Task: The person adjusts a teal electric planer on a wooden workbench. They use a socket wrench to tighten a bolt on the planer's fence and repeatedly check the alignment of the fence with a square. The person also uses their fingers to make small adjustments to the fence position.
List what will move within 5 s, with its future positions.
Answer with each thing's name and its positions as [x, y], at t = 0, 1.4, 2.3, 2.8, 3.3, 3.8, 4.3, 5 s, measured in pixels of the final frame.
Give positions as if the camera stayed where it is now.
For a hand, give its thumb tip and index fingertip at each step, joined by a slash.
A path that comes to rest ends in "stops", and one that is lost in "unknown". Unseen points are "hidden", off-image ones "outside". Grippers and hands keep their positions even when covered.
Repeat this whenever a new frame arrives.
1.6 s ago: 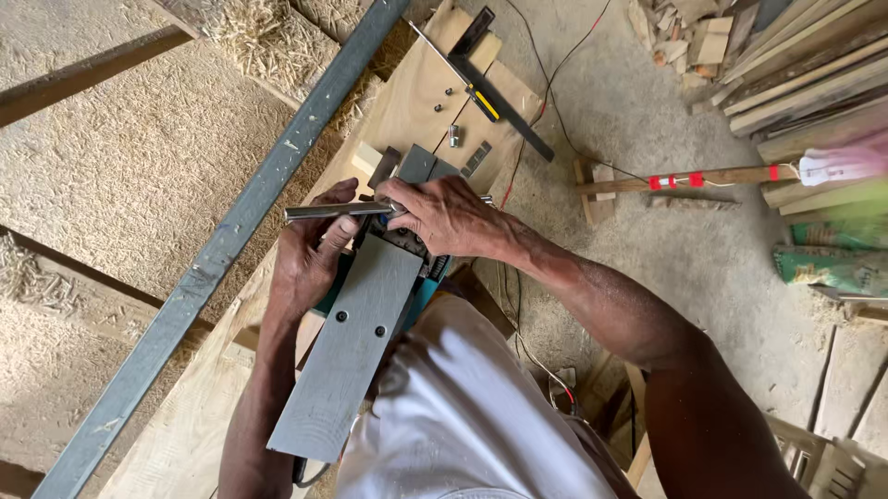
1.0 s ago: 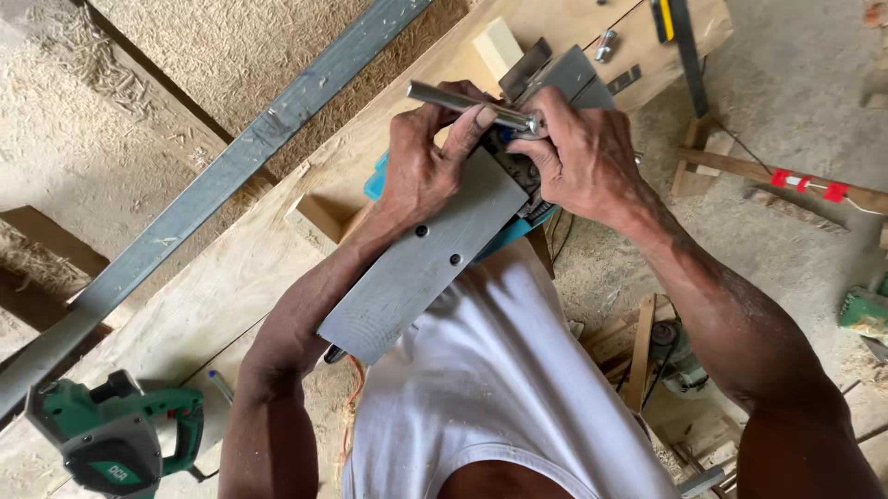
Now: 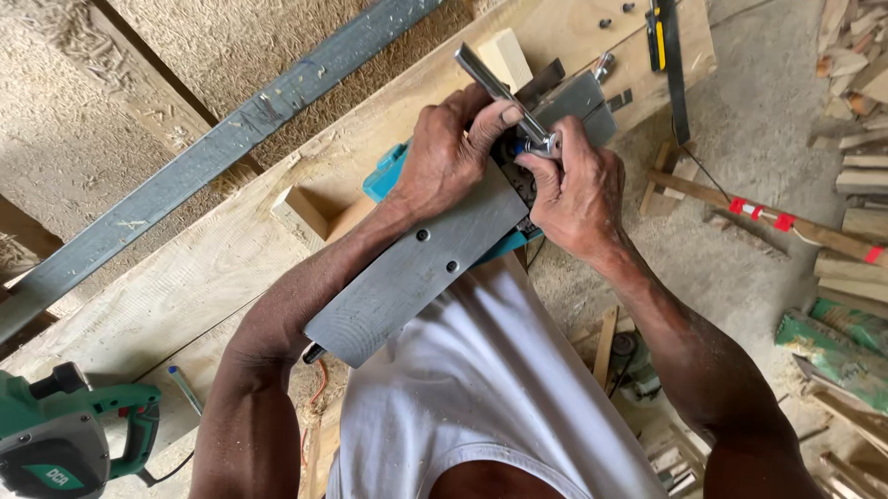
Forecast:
chrome T-handle socket wrench: [541, 137] [563, 139] [562, 167] [556, 160] [577, 178] [562, 196] [557, 195] [558, 204]
left hand: [515, 108]/[510, 100] [530, 146]/[529, 97] [552, 109]/[543, 96] [554, 101]/[536, 94] [513, 136]/[534, 85] [515, 135]/[536, 88] [496, 273]/[499, 207] [494, 253]/[474, 234]
right hand: [519, 150]/[548, 144] [546, 151]/[565, 146] [550, 188]/[537, 178] [542, 173]/[535, 164] [573, 191]/[577, 174] [579, 200]/[555, 181] [563, 206]/[545, 175] [564, 205]/[576, 192]

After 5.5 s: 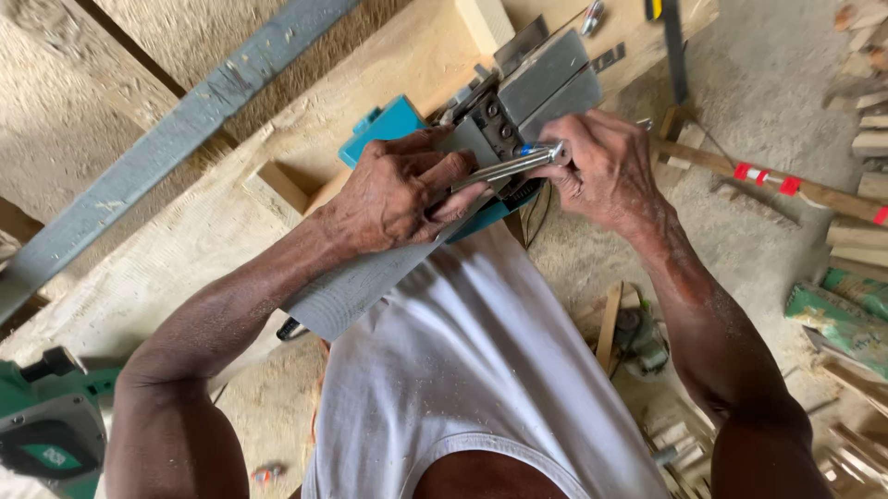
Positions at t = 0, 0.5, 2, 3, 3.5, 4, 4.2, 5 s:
chrome T-handle socket wrench: [549, 155] [558, 105] [519, 116] [591, 45] [578, 15] [519, 24] [527, 11] [553, 11]
left hand: [475, 195]/[459, 180] [495, 202]/[501, 149] [471, 171]/[456, 135] [429, 202]/[428, 141] [488, 239]/[506, 202] [477, 210]/[481, 192] [482, 194]/[483, 178] [482, 229]/[490, 212]
right hand: [529, 166]/[552, 145] [552, 114]/[552, 88] [506, 138]/[529, 111] [575, 48]/[586, 35] [554, 23]/[572, 37] [503, 19]/[513, 45] [506, 3]/[510, 11] [537, 141]/[543, 122]

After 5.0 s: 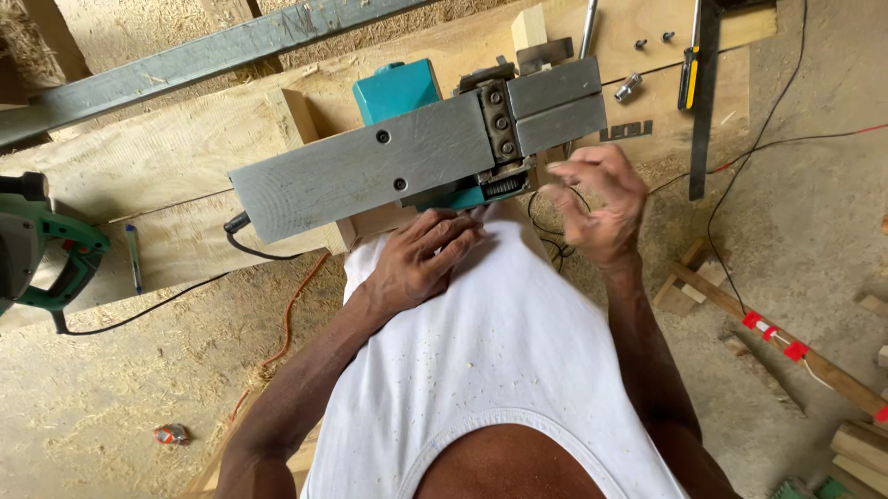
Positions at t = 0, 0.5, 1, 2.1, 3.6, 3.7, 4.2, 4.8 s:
small slotted metal plate: [626, 130] [626, 130] [626, 130] [626, 130] [626, 130] [626, 130] [638, 133] [623, 167]
planer cutter drum with bolts: [501, 122] [502, 123] [503, 124] [485, 134] [486, 124] [484, 123] [494, 125] [501, 126]
left hand: [467, 247]/[480, 232] [428, 247]/[435, 247] [441, 241]/[445, 243] [395, 286]/[399, 278] [449, 87]/[461, 75] [441, 89]/[446, 82] [458, 94]/[471, 84] [479, 108]/[492, 92]
right hand: [546, 182]/[557, 166] [534, 188]/[520, 189] [534, 193]/[512, 193] [518, 210]/[495, 203] [620, 141]/[611, 154] [608, 121]/[610, 145] [611, 138]/[629, 163] [616, 198]/[613, 198]

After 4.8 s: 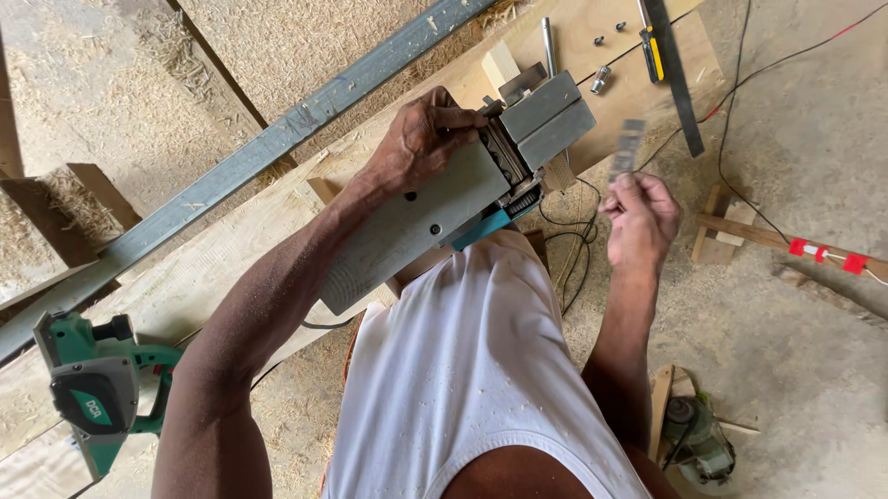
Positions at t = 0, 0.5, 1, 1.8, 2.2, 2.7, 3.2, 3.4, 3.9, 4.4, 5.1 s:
small slotted metal plate: [626, 150] [519, 151] [512, 151] [507, 152] [505, 150] stops
left hand: [474, 139]/[481, 121] [495, 123]/[505, 105] [524, 91]/[525, 87] [504, 110]/[506, 99] [504, 108]/[500, 102] [501, 113]/[506, 108] [510, 119]/[499, 122] [509, 120]/[501, 124] [506, 122]/[502, 125] [511, 120]/[509, 120] [503, 133]/[504, 121]
right hand: [624, 176]/[622, 177] [563, 158]/[568, 156] [553, 150]/[558, 145] [542, 166]/[547, 163] [545, 154]/[551, 155] [544, 165]/[553, 167] [547, 172]/[553, 175] stops

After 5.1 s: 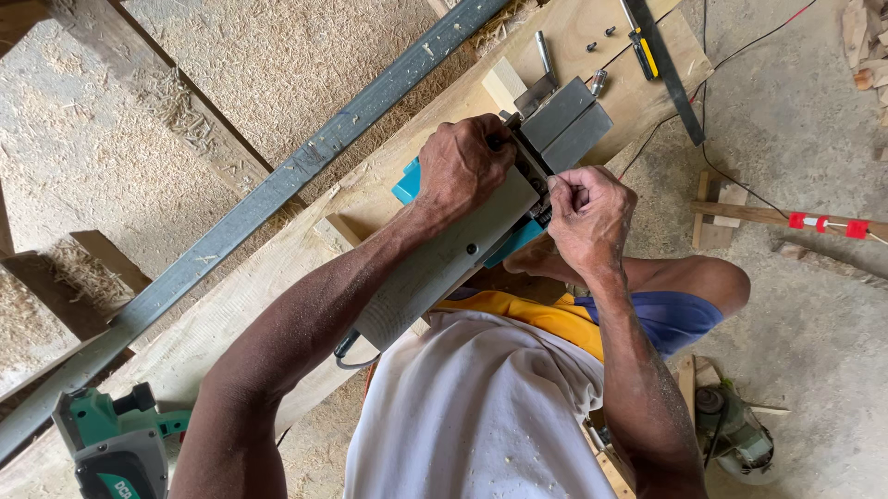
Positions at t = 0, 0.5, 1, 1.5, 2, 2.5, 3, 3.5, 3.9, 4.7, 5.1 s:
small slotted metal plate: [531, 157] [530, 160] [528, 160] [515, 161] [463, 157] [461, 148] [497, 158] [502, 157] [502, 153] hidden hidden
left hand: [508, 146]/[506, 135] [503, 150]/[501, 147] [503, 147]/[500, 134] [499, 145]/[499, 127] [445, 144]/[456, 134] [428, 138]/[458, 126] [470, 139]/[478, 134] [482, 133]/[483, 129] [486, 136]/[483, 131] [462, 120]/[472, 116] [477, 122]/[484, 123]
right hand: [552, 180]/[558, 185] [550, 183]/[557, 190] [549, 182]/[556, 188] [535, 186]/[531, 177] [473, 177]/[488, 180] [468, 171]/[482, 171] [509, 176]/[520, 179] [518, 175]/[526, 180] [511, 170]/[524, 171] [430, 259]/[436, 259] [537, 252]/[537, 239]

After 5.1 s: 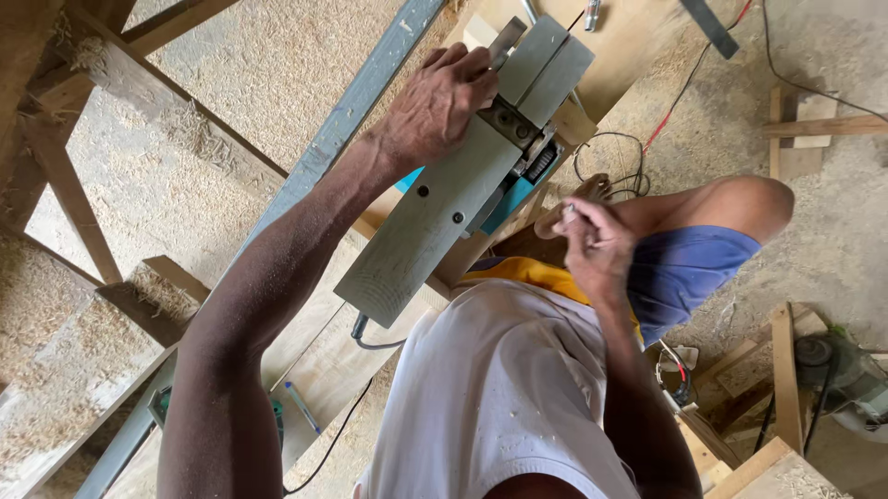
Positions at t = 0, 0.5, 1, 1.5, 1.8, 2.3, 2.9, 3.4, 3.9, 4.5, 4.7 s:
left hand: [476, 89]/[484, 89] [482, 93]/[498, 80] [484, 99]/[493, 90] [477, 99]/[481, 91] [461, 97]/[471, 85] [414, 77]/[432, 78] [297, 8]/[308, 12] outside outside outside outside
right hand: [565, 212]/[563, 198] [533, 115]/[533, 108] [520, 107]/[521, 107] [503, 108]/[509, 103] [489, 112]/[493, 100] [439, 99]/[443, 89] [331, 6]/[340, 7] [567, 128]/[557, 130] [521, 122]/[507, 123] outside outside

